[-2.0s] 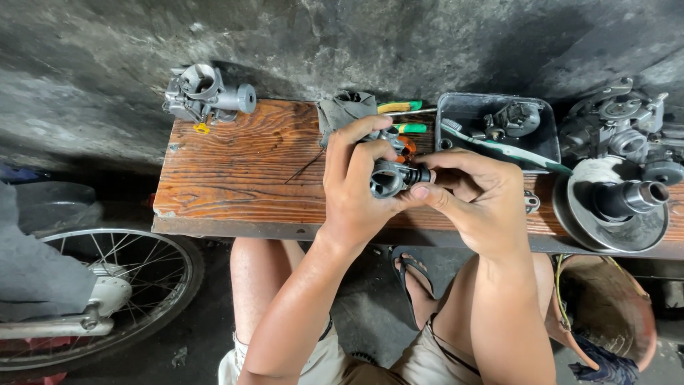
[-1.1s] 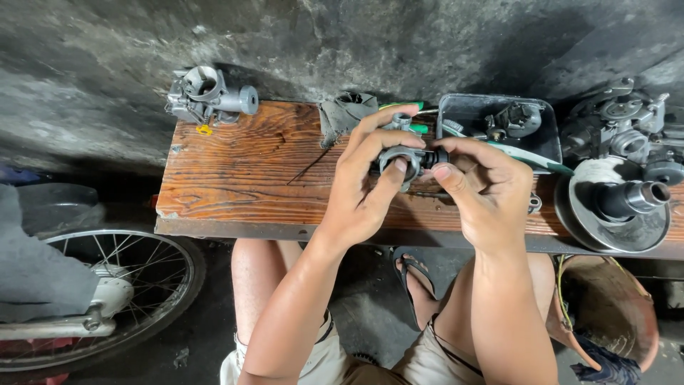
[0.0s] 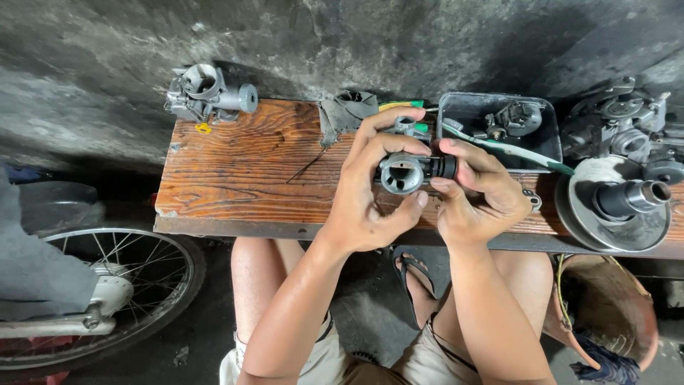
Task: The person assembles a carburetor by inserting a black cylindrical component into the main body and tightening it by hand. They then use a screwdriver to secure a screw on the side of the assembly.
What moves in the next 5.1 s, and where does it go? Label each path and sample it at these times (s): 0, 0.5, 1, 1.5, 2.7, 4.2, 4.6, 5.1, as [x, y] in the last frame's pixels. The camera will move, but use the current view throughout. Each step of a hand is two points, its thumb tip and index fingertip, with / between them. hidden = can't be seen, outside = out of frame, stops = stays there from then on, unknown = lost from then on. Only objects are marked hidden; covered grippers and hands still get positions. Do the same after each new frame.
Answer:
left hand: [423, 198]/[425, 152] [415, 186]/[420, 147] stops
right hand: [430, 179]/[455, 177] [439, 169]/[449, 171] [433, 171]/[447, 165] [442, 168]/[450, 163] [433, 171]/[454, 169] stops

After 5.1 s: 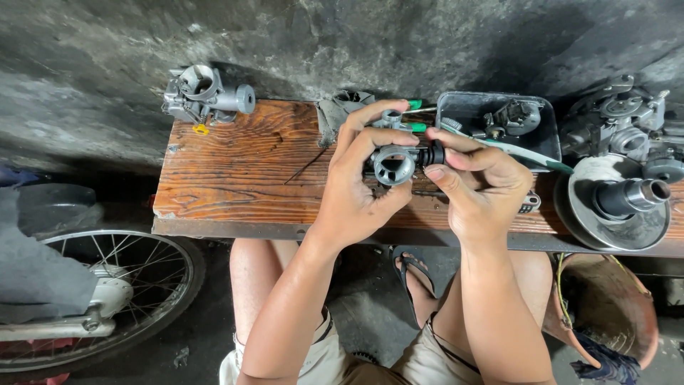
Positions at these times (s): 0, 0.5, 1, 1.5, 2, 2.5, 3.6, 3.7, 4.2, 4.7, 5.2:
small gray carburetor with black cylindrical fitting: [397, 160] [400, 168] [397, 164] [388, 157] [345, 129] [314, 139] [322, 164] [322, 166] [331, 179] [322, 179] [311, 173]
black plastic lever: hidden hidden hidden hidden [370, 170] [381, 163] [378, 162] [372, 149] [329, 157] [325, 156] [358, 148]
left hand: [409, 186]/[412, 145] [409, 193]/[420, 157] [408, 189]/[415, 149] [404, 179]/[392, 130] [347, 141]/[339, 106] [288, 134]/[295, 105] [302, 151]/[311, 131] [300, 153]/[312, 133] [306, 147]/[340, 141] [292, 136]/[346, 147] [276, 138]/[327, 136]
right hand: [432, 173]/[453, 168] [435, 189]/[465, 182] [432, 182]/[457, 172] [429, 183]/[444, 168] [387, 180]/[383, 144] [364, 163]/[374, 151] [371, 171]/[369, 159] [378, 156]/[377, 145] [350, 165]/[346, 156] [347, 163]/[345, 153] [376, 157]/[374, 149]

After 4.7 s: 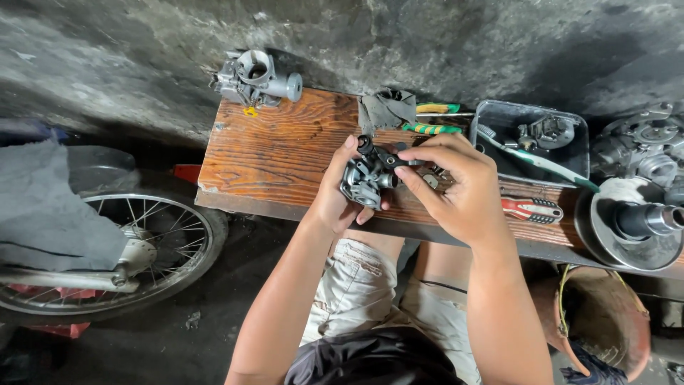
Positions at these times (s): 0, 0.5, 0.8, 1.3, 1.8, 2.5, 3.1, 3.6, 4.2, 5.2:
small gray carburetor with black cylindrical fitting: [366, 178] [356, 172] [349, 170] [361, 168] [368, 171] [384, 178] [375, 178] [357, 182] [355, 174] [365, 169]
black plastic lever: [389, 160] [420, 165] [394, 193] stops
small flat metal bracket: hidden [407, 182] hidden hidden hidden [414, 173] [426, 158] [414, 145] [401, 139] hidden
gray piece of sandpaper: [386, 110] [386, 110] [386, 110] [386, 110] [386, 110] [386, 110] [386, 110] [386, 110] [386, 110] [389, 91]
left hand: [344, 134]/[390, 150] [329, 135]/[374, 138] [315, 142]/[356, 132] [334, 150]/[355, 128] [352, 154]/[363, 132] [386, 172]/[384, 142] [401, 192]/[374, 151] [386, 190]/[358, 173] [378, 161]/[375, 142] [370, 109]/[379, 109]
right hand: [400, 168]/[400, 158] [425, 165]/[425, 157] [402, 196]/[400, 189] [420, 188]/[418, 179] [413, 190]/[411, 177] [427, 169]/[423, 159] [437, 161]/[436, 153] [417, 155]/[422, 145] [409, 143]/[410, 131] [390, 112]/[409, 104]

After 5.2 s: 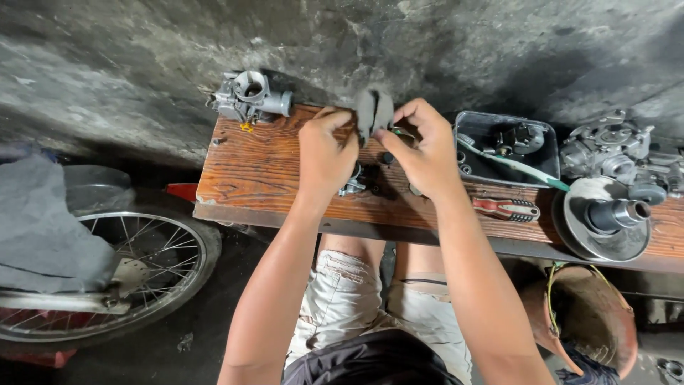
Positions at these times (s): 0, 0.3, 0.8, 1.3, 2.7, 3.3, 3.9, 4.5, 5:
small gray carburetor with black cylindrical fitting: [354, 180] [354, 180] [354, 180] [354, 180] [354, 180] [354, 180] [354, 180] [352, 185] [362, 198]
small flat metal bracket: hidden hidden [378, 105] [372, 95] [373, 101] [368, 109] [395, 145] [391, 174] [397, 188]
gray piece of sandpaper: [374, 111] [394, 98] [400, 87] [386, 105] [382, 96] [378, 95] [379, 122] stops
left hand: [358, 127]/[366, 127] [369, 116]/[379, 117] [369, 113]/[372, 109] [364, 100]/[368, 98] [376, 109]/[372, 101] [365, 116]/[362, 103] [391, 160]/[390, 147] [370, 207]/[357, 158] [356, 199]/[360, 159]
right hand: [376, 130]/[392, 122] [394, 111]/[413, 108] [402, 105]/[406, 92] [409, 119]/[399, 102] [384, 116]/[381, 105] [375, 119]/[372, 108] [398, 160]/[401, 149] [399, 184]/[402, 175] [404, 199]/[408, 187]

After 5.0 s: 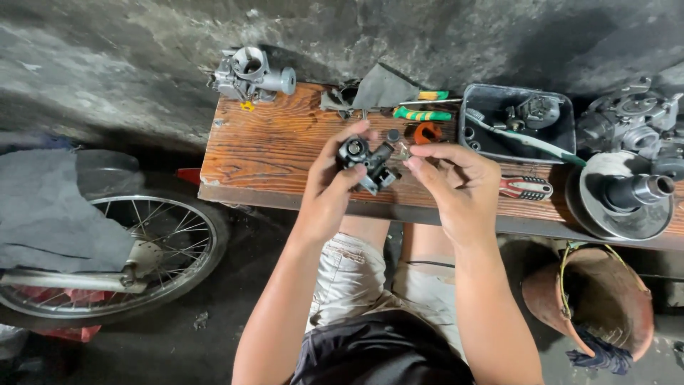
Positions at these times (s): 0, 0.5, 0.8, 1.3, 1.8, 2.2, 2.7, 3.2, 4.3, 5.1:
small gray carburetor with black cylindrical fitting: [367, 163] [373, 181] [385, 182] [406, 190] [413, 191] [421, 201] [421, 195] [409, 179] [377, 167] [382, 166]
small flat metal bracket: [404, 152] [381, 168] [387, 163] [419, 162] [423, 162] [431, 165] [430, 169] [471, 173] [410, 163] [417, 167]
left hand: [361, 164]/[365, 122] [366, 181]/[379, 138] [374, 177]/[390, 142] [387, 176]/[408, 142] [399, 179]/[416, 140] [409, 187]/[431, 148] [411, 185]/[422, 163] [433, 192]/[425, 159] [398, 173]/[375, 146] [399, 173]/[376, 146]
right hand: [411, 163]/[416, 151] [390, 181]/[393, 169] [402, 177]/[404, 165] [428, 163]/[430, 156] [429, 170]/[432, 158] [433, 172]/[433, 159] [433, 185]/[439, 171] [485, 161]/[477, 156] [391, 175]/[408, 172] [398, 180]/[413, 180]

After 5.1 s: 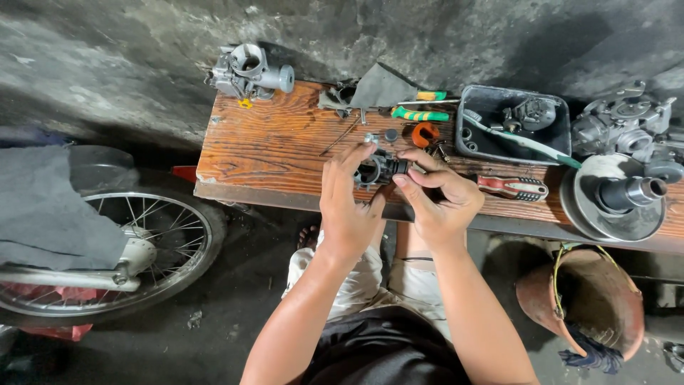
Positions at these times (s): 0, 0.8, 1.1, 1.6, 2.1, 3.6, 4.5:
small gray carburetor with black cylindrical fitting: [377, 167] [372, 169] [370, 169] [369, 170] [365, 173] [384, 197] [393, 205]
left hand: [395, 174]/[371, 147] [388, 176]/[366, 152] [389, 177]/[364, 155] [378, 183]/[369, 149] [383, 192]/[369, 151] [405, 233]/[375, 199] [410, 245]/[388, 206]
right hand: [394, 180]/[408, 181] [391, 183]/[405, 181] [389, 183]/[402, 181] [383, 189]/[394, 185] [386, 185]/[387, 181] [411, 204]/[408, 202] [417, 222]/[422, 220]

